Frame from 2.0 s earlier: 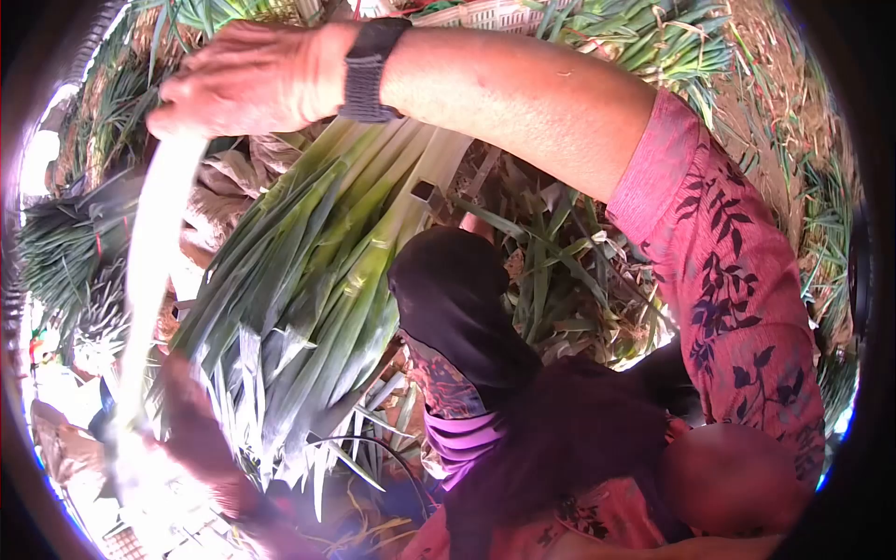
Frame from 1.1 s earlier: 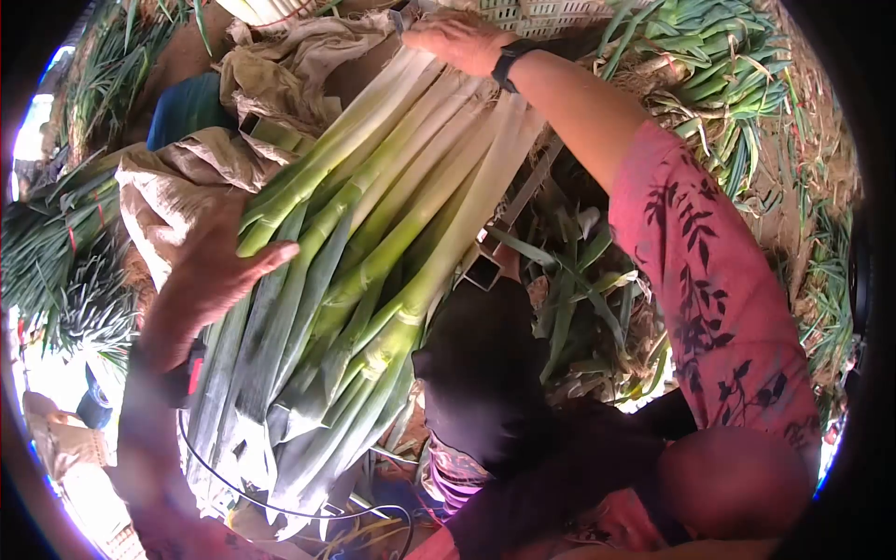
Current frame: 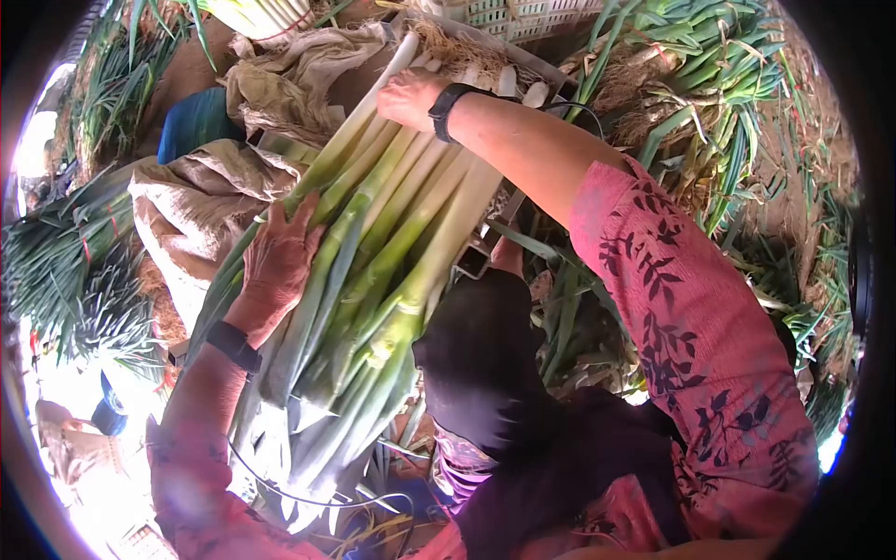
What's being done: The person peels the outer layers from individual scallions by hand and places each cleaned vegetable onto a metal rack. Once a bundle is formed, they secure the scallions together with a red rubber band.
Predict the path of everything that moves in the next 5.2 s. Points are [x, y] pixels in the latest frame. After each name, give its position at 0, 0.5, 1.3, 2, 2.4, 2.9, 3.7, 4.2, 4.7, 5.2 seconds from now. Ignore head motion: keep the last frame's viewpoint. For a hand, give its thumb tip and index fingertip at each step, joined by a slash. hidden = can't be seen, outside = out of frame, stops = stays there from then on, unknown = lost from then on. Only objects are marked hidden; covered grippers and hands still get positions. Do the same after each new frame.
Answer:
pair of peeled scallions: [314, 179] [347, 142] hidden hidden hidden hidden hidden hidden hidden hidden
slender scallion: hidden hidden [704, 249] [732, 273] [730, 238] [702, 178] [709, 192] [707, 201] [648, 134] [561, 120]
left hand: [319, 232]/[314, 196] [323, 200]/[346, 164] [654, 260]/[658, 210] [780, 220]/[759, 181] [756, 191]/[714, 132] [760, 170]/[743, 147] [720, 126]/[692, 107] [710, 136]/[685, 118] [665, 58]/[638, 52] [576, 17]/[585, 16]
right hand: [403, 107]/[405, 107] [389, 125]/[386, 114] [677, 298]/[676, 304] [670, 376]/[679, 357] [736, 307]/[723, 277] [684, 293]/[694, 289] [718, 257]/[735, 250] [711, 278]/[720, 269] [635, 343]/[630, 341] [629, 366]/[626, 341]

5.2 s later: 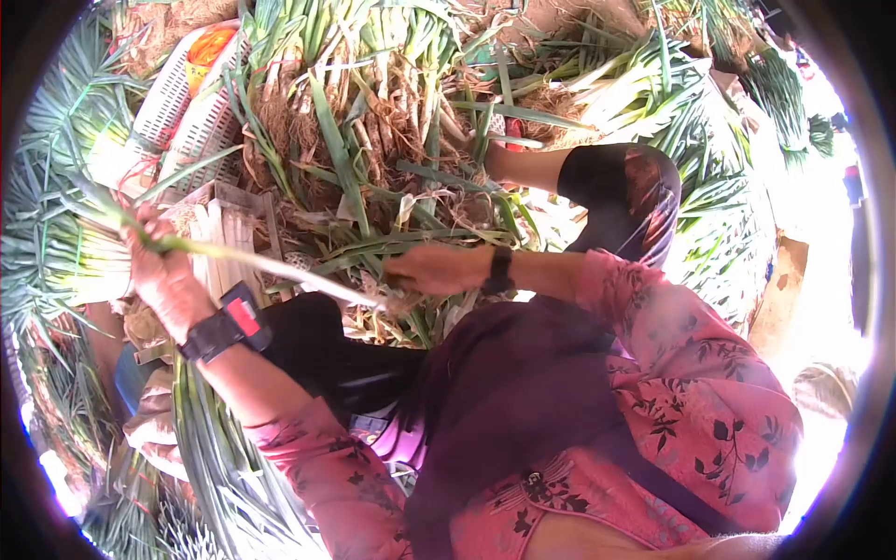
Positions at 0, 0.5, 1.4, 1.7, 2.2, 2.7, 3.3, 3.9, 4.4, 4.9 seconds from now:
slender scallion: [175, 245] [188, 228] [187, 231] [203, 248] [166, 236] [195, 220] [264, 212] [235, 212] [219, 216] [237, 210]
leafy scallion: hidden hidden hidden hidden [342, 84] [361, 167] [355, 127] [245, 165] [218, 171] [242, 166]
left hand: [125, 222]/[135, 204] [132, 217]/[139, 189] [134, 205]/[141, 188] [157, 203]/[166, 185] [160, 197]/[169, 192] [190, 177]/[194, 181] [242, 147]/[279, 139] [215, 155]/[211, 143] [188, 160]/[180, 152] [209, 144]/[202, 146]
right hand: [389, 290]/[381, 274] [362, 276]/[358, 274] [409, 175]/[404, 167] [362, 167]/[375, 168] [351, 116]/[349, 124] [410, 200]/[394, 182] [444, 160]/[397, 178] [315, 175]/[304, 180] [402, 195]/[403, 176] [344, 201]/[339, 187]

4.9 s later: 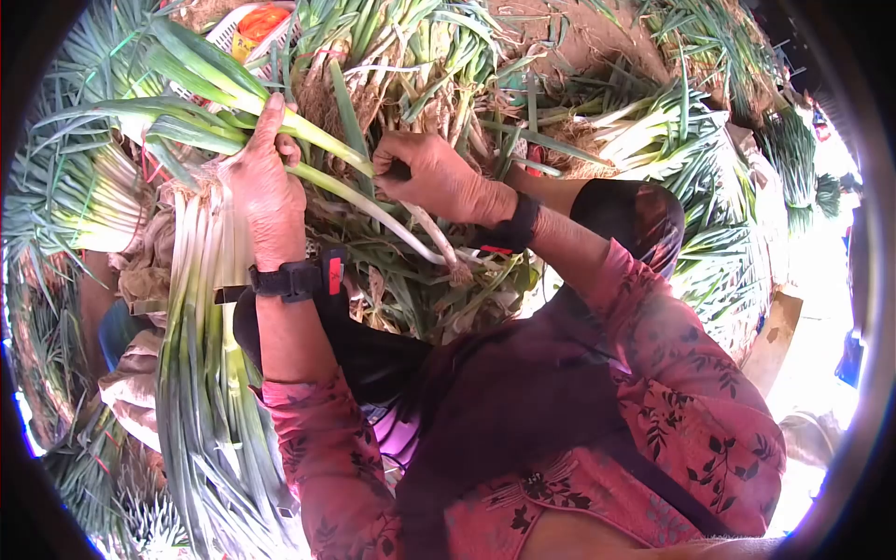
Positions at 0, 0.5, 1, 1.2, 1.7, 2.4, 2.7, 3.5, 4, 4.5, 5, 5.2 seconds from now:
slender scallion: [287, 167] [244, 176] [170, 213] [183, 207] [158, 227] [186, 198] [191, 204] [197, 195] [203, 186] [212, 176] [194, 198] [198, 193]
leafy scallion: [301, 127] [236, 141] [164, 184] [172, 181] [153, 212] [179, 182] [185, 181] [191, 174] [197, 161] [206, 151] [181, 178] [190, 171]
left hand: [277, 98]/[267, 99] [205, 122]/[202, 125] [139, 170]/[126, 180] [140, 177]/[136, 181] [114, 215]/[125, 201] [131, 184]/[146, 168] [153, 171]/[162, 171] [167, 164]/[172, 157] [171, 157]/[178, 135] [180, 147]/[191, 126] [152, 175]/[161, 152] [154, 172]/[162, 152]
right hand: [386, 183]/[385, 169] [413, 179]/[434, 170] [487, 248]/[474, 238] [447, 204]/[444, 194] [463, 261]/[456, 253] [382, 189]/[382, 168] [393, 196]/[390, 177] [379, 188]/[384, 172] [379, 185]/[383, 174] [383, 181]/[387, 180] [455, 161]/[457, 149] [391, 173]/[391, 147]

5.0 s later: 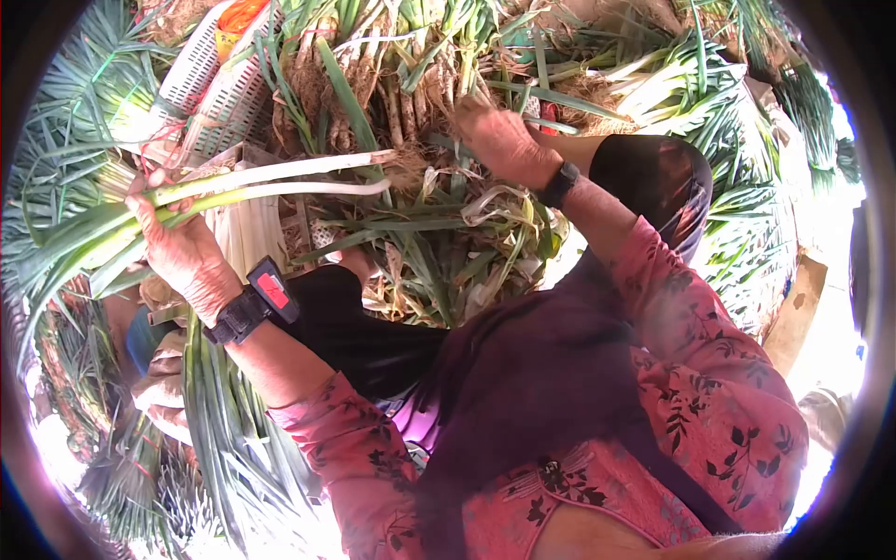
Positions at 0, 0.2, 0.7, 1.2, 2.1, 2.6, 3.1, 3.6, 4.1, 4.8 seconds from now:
slender scallion: [182, 213] [185, 208] [189, 211] [179, 226] [197, 224] [216, 221] [297, 163] [758, 183] hidden hidden
leafy scallion: [165, 196] [168, 191] [170, 196] [161, 212] [178, 207] [197, 199] [300, 151] [761, 187] hidden hidden
left hand: [135, 202]/[142, 175] [136, 199]/[143, 175] [140, 201]/[150, 173] [126, 229]/[137, 214] [146, 206]/[163, 199] [175, 216]/[164, 212] [248, 128]/[243, 118] [728, 146]/[707, 108] [362, 58]/[362, 61] [304, 115]/[319, 113]
right hand: [459, 129]/[460, 115] [384, 153]/[380, 125] [370, 133]/[369, 125] [504, 144]/[506, 130] [396, 140]/[392, 128] [474, 144]/[471, 137] [429, 263]/[431, 255] [724, 223]/[711, 217] [740, 134]/[725, 119] [451, 98]/[458, 107]

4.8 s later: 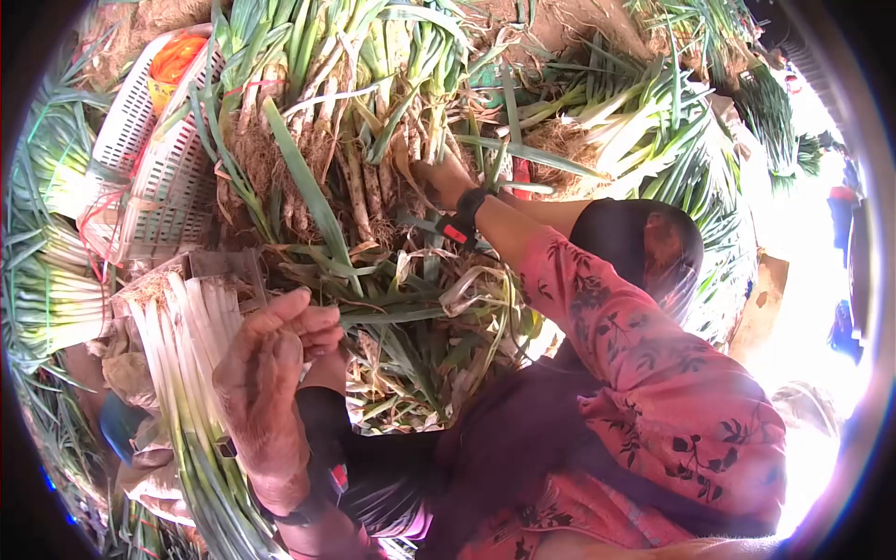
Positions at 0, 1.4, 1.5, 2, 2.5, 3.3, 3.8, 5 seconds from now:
thick scallion: [434, 119] [391, 359] [395, 387] [183, 385] [181, 378] [209, 347] [183, 382] [290, 167]
left hand: [287, 330]/[298, 296] [211, 336]/[259, 263] [234, 307]/[277, 261] [115, 431]/[101, 368] [111, 396]/[134, 332] [151, 346]/[166, 278] [95, 407]/[99, 326] [405, 326]/[380, 309]
right hand: [421, 167]/[427, 174] [407, 432]/[411, 430] [407, 466]/[408, 460] [356, 420]/[345, 394] [273, 335]/[274, 340] [309, 353]/[312, 337] [386, 330]/[377, 331] [474, 379]/[460, 351]

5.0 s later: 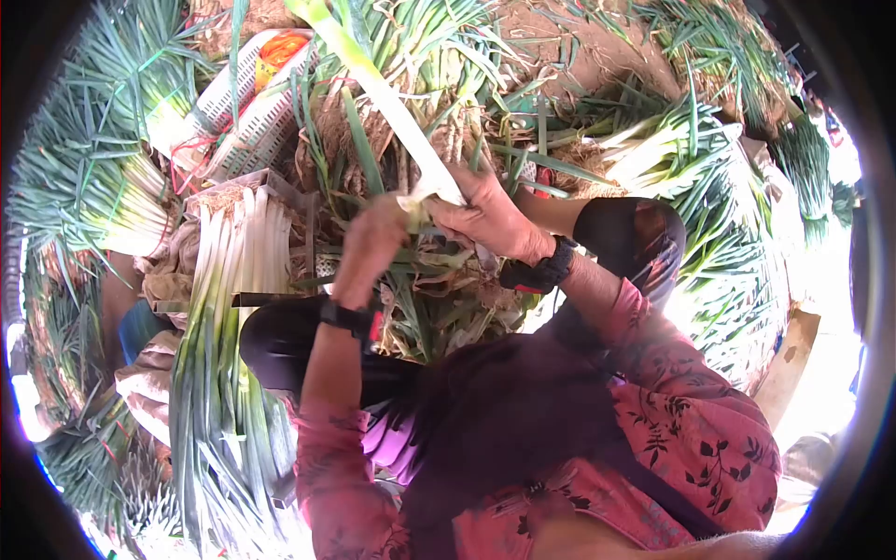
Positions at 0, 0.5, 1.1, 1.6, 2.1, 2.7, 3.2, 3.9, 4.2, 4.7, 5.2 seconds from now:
thick scallion: [357, 63] [305, 146] [216, 179] [187, 219] [192, 217] [353, 196] [130, 353] [212, 311] [219, 297] [219, 297] hidden
left hand: [402, 206]/[391, 202] [279, 126]/[321, 132] [193, 158]/[219, 155] [158, 203]/[184, 200] [162, 202]/[189, 197] [360, 162]/[359, 162] [103, 377]/[112, 348] [230, 365]/[210, 330] [238, 363]/[228, 325] [229, 351]/[236, 327] [314, 110]/[326, 101]
right hand: [428, 207]/[426, 195] [381, 223]/[366, 240] [472, 183]/[463, 213] [513, 270]/[512, 254] [476, 301]/[462, 293] [370, 300]/[360, 306] [190, 245]/[182, 242] [237, 243]/[238, 240] [245, 242]/[249, 238] [280, 229]/[283, 229] [450, 317]/[455, 313]

